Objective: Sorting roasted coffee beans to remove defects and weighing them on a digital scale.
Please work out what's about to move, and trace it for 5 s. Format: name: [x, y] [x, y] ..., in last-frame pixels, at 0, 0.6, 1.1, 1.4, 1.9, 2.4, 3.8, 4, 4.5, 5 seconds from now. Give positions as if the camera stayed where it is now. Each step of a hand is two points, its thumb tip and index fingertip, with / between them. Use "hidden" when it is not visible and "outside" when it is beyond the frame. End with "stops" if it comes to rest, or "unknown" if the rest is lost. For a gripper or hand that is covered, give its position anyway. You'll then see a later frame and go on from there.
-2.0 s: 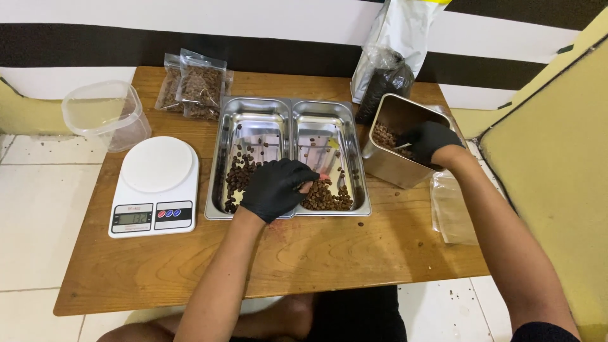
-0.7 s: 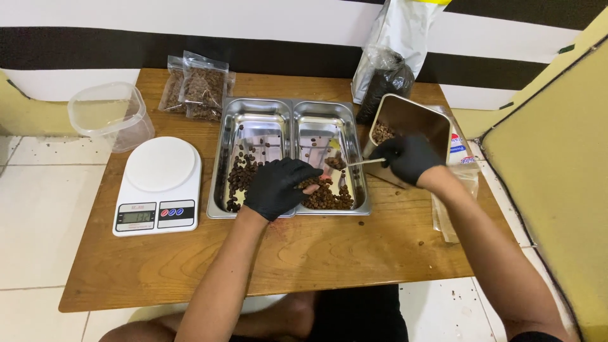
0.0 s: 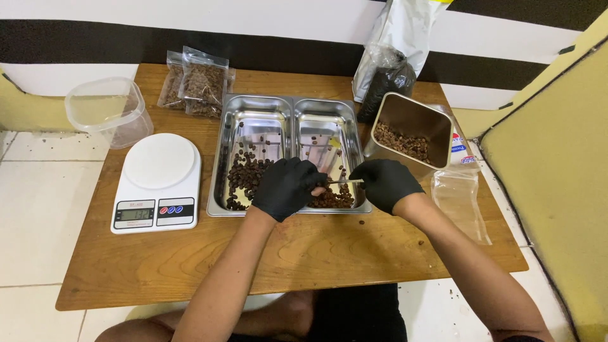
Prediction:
metal spoon: [344, 181] [344, 183] [347, 176] [346, 179] [348, 174] [377, 127] [417, 136] [424, 131] [379, 156] [349, 180]
left hand: [323, 186]/[323, 180] [324, 186]/[320, 186] [305, 175]/[302, 168] [320, 188]/[319, 173] [319, 187]/[322, 171] [307, 173]/[310, 164] [305, 171]/[309, 165] [305, 172]/[309, 167] [313, 185]/[320, 171] [324, 189]/[327, 174]
right hand: [363, 180]/[353, 176] [361, 182]/[354, 177] [367, 177]/[358, 171] [363, 179]/[355, 174] [369, 173]/[359, 168] [417, 153]/[409, 137] [434, 136]/[429, 130] [450, 131]/[440, 125] [407, 153]/[396, 147] [372, 176]/[360, 174]

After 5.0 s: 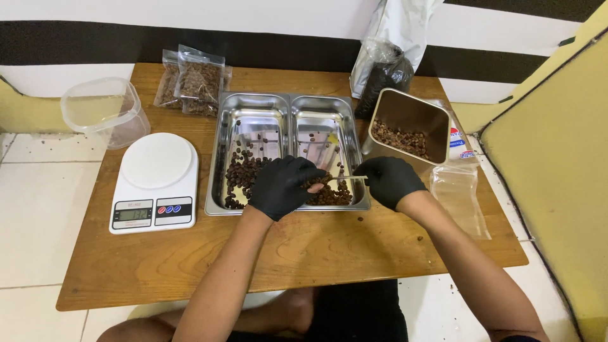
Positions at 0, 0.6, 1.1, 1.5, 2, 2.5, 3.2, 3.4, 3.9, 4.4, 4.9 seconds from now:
metal spoon: [347, 178] [345, 180] [353, 173] [359, 171] [343, 170] [434, 121] [401, 149] [402, 149] [419, 134] [390, 145] [349, 176]
left hand: [322, 187]/[325, 171] [324, 189]/[322, 179] [316, 176]/[317, 170] [316, 179]/[319, 171] [305, 175]/[314, 165] [297, 166]/[305, 161] [301, 166]/[307, 165] [301, 167]/[307, 165] [301, 167]/[306, 165] [304, 172]/[310, 162] [318, 180]/[317, 174]
right hand: [370, 173]/[359, 171] [368, 179]/[356, 174] [378, 173]/[366, 167] [385, 173]/[372, 167] [377, 181]/[363, 169] [464, 141]/[451, 128] [403, 149]/[409, 147] [416, 142]/[409, 139] [441, 129]/[433, 125] [419, 139]/[407, 134] [372, 166]/[357, 164]

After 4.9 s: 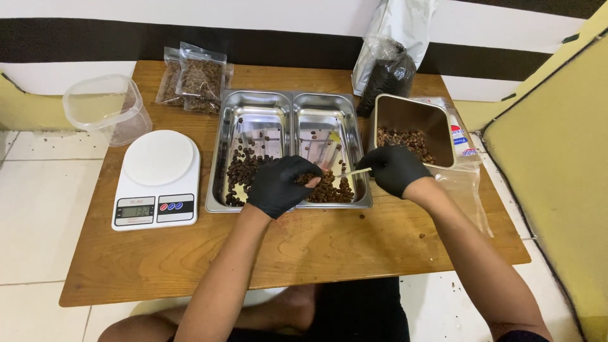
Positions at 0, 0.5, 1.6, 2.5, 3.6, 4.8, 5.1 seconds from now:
metal spoon: [351, 173] [347, 174] [350, 171] [346, 174] [342, 159] [403, 148] [407, 147]
left hand: [320, 177]/[318, 171] [321, 182]/[317, 175] [313, 180]/[312, 174] [319, 183]/[314, 182] [261, 145]/[263, 143] [283, 159]/[282, 153] [281, 158]/[283, 154]
right hand: [373, 163]/[359, 162] [367, 168]/[355, 167] [371, 168]/[360, 162] [368, 164]/[353, 163] [376, 163]/[360, 156] [406, 150]/[404, 144] [419, 136]/[416, 136]

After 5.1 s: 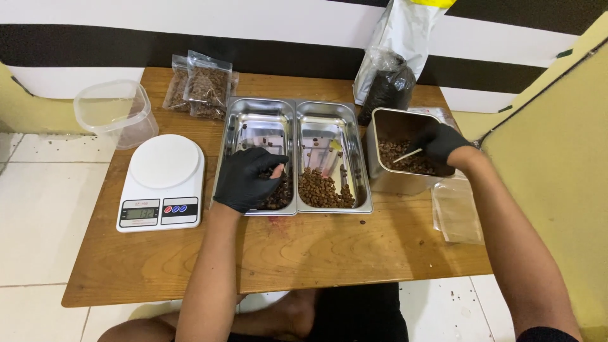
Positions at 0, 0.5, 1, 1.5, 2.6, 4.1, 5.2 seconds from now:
metal spoon: [407, 155] [428, 137] [370, 161] [357, 178] [359, 181] [358, 181] [356, 175]
left hand: [285, 163]/[286, 159] [285, 165]/[290, 161] [315, 180]/[315, 175] [323, 190]/[326, 173] [324, 184]/[326, 174] [328, 189]/[331, 181] [326, 185]/[321, 184]
right hand: [418, 144]/[415, 145] [459, 132]/[441, 128] [400, 155]/[384, 151] [379, 172]/[367, 170] [380, 180]/[370, 176] [381, 183]/[368, 178] [383, 182]/[370, 172]

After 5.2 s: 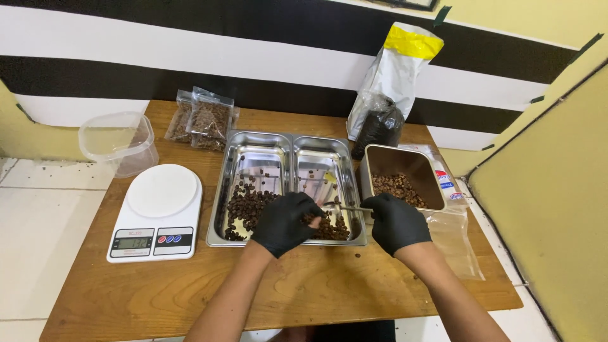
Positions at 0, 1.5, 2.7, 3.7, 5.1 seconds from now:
metal spoon: [349, 208] [393, 188] [409, 176] [350, 208] [345, 213]
left hand: [320, 218]/[314, 216] [247, 175]/[247, 176] [288, 199]/[287, 197] [319, 218]/[321, 199] [297, 198]/[293, 194]
right hand: [375, 215]/[363, 206] [397, 189]/[396, 188] [436, 176]/[419, 170] [373, 205]/[356, 201] [373, 207]/[354, 205]

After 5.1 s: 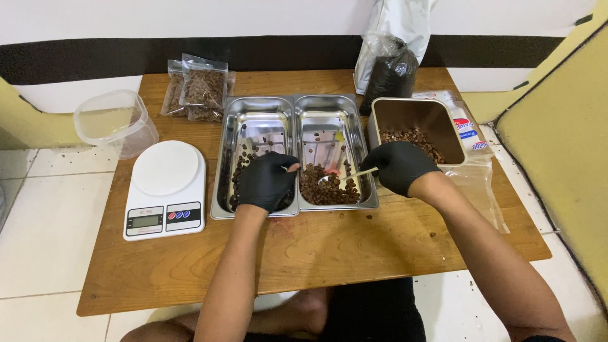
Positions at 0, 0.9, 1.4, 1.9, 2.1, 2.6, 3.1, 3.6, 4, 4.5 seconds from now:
metal spoon: [353, 176] [363, 169] [363, 167] [364, 168] [363, 168] [362, 161] [363, 164] [363, 164] [365, 164] [358, 152]
left hand: [302, 164]/[297, 160] [341, 223]/[338, 227] [335, 209]/[334, 200] [371, 220]/[371, 227] [368, 232]/[368, 236] [359, 221]/[366, 220] [419, 199]/[414, 189] [410, 200]/[406, 191] [419, 199]/[414, 201] [393, 215]/[391, 211]
right hand: [383, 167]/[363, 166] [388, 160]/[372, 160] [382, 161]/[369, 160] [385, 156]/[370, 158] [386, 157]/[369, 158] [387, 150]/[371, 152] [386, 154]/[371, 156] [386, 154]/[371, 155] [384, 154]/[373, 155] [392, 153]/[374, 150]

